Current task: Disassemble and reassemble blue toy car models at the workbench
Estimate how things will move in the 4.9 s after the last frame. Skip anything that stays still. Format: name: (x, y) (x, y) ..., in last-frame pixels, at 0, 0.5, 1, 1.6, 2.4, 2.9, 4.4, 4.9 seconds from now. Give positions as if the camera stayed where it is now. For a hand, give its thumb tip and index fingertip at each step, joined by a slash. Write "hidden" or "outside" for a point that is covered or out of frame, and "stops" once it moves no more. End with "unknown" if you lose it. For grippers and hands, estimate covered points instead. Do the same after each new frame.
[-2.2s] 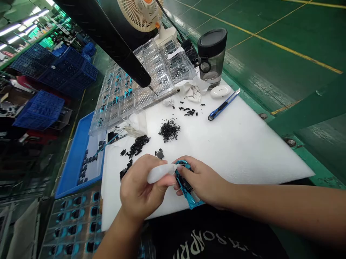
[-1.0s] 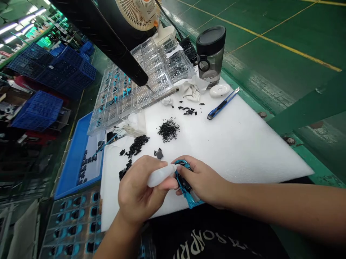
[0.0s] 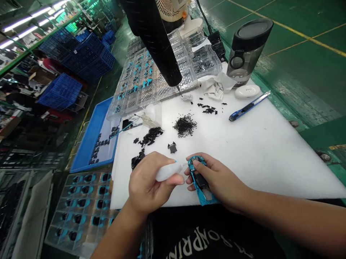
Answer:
white glue squeeze bottle: (169, 171) (169, 171) (162, 175) (131, 146) (105, 121) (142, 152) (149, 158) (155, 160)
thin metal pick: hidden hidden hidden hidden (130, 115) (180, 153) (177, 157) (179, 158)
left hand: (183, 179)/(175, 164) (183, 178)/(175, 164) (174, 181)/(169, 166) (130, 138)/(124, 132) (117, 110)/(119, 111) (160, 141)/(162, 140) (167, 150)/(167, 149) (171, 153)/(171, 151)

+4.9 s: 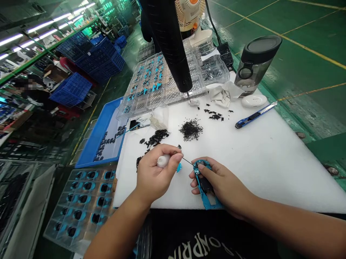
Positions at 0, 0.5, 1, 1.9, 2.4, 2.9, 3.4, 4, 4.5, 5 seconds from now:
white glue squeeze bottle: (163, 160) (162, 162) (159, 162) (172, 158) (139, 154) (120, 109) (133, 119) hidden hidden hidden
thin metal pick: (187, 160) (186, 161) (186, 161) (198, 157) (175, 149) (142, 112) (145, 119) hidden hidden hidden
left hand: (179, 155)/(179, 153) (179, 154)/(179, 154) (177, 154)/(176, 153) (190, 152)/(190, 150) (157, 139)/(157, 141) (131, 104)/(133, 106) (136, 118)/(139, 121) (150, 126)/(150, 125) (168, 174)/(169, 166) (181, 182)/(185, 180)

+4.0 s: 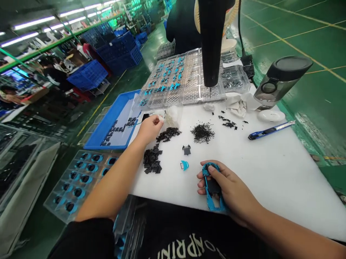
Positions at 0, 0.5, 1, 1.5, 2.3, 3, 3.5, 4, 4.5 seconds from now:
blue toy car body: (214, 188) (211, 186) (213, 184) (216, 185) (221, 180) (221, 177) (218, 188) stops
thin blue-handled brush: (142, 122) (142, 122) (142, 122) (142, 122) (139, 120) (113, 127) (153, 161) (130, 117) (134, 122)
left hand: (164, 122)/(163, 121) (177, 171)/(180, 162) (187, 181)/(192, 180) (189, 183)/(193, 183) (129, 117)/(132, 118) (95, 126)/(103, 129) (133, 158)/(136, 157) (115, 116)/(120, 120) (125, 126)/(128, 122)
right hand: (207, 162)/(201, 165) (208, 162)/(203, 164) (209, 162)/(203, 163) (213, 162)/(208, 161) (211, 165)/(209, 163) (215, 159)/(202, 159) (214, 160)/(198, 165) (211, 162)/(198, 164) (211, 161)/(197, 164)

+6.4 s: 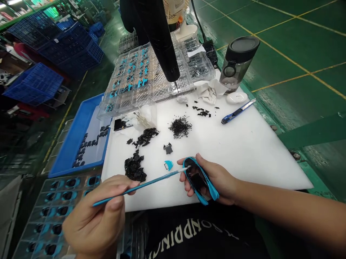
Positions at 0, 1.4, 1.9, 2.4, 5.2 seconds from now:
thin blue-handled brush: (139, 187) hidden (145, 189) (49, 166) hidden

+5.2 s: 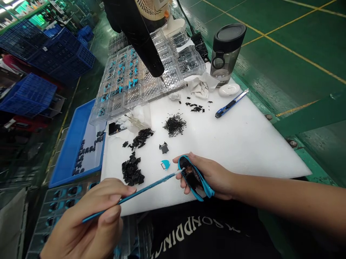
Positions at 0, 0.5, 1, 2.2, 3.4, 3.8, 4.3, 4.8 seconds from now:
thin blue-handled brush: hidden (48, 168) (102, 136) (106, 134) stops
small blue car hood panel: (165, 164) (165, 164) (165, 164) (165, 171) (187, 157) (185, 156) (185, 156) (187, 154)
right hand: (187, 151)/(175, 163) (188, 150)/(176, 159) (189, 148)/(178, 151) (191, 147)/(176, 154) (190, 148)/(177, 169) (190, 148)/(179, 174) (191, 148)/(176, 162) (190, 148)/(176, 153)

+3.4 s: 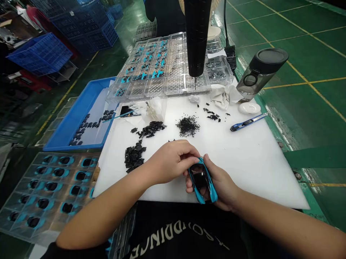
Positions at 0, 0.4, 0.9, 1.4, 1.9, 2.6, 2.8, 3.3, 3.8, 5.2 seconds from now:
left hand: (197, 160)/(199, 162) (195, 156)/(194, 155) (185, 149)/(184, 146) (178, 174)/(179, 177) (177, 174)/(180, 177) (177, 174)/(179, 177) (177, 174)/(179, 177) (176, 176)/(179, 178) (177, 176)/(179, 179) (154, 143)/(154, 145)
right hand: (201, 152)/(185, 168) (202, 152)/(185, 174) (203, 152)/(185, 162) (202, 152)/(186, 153) stops

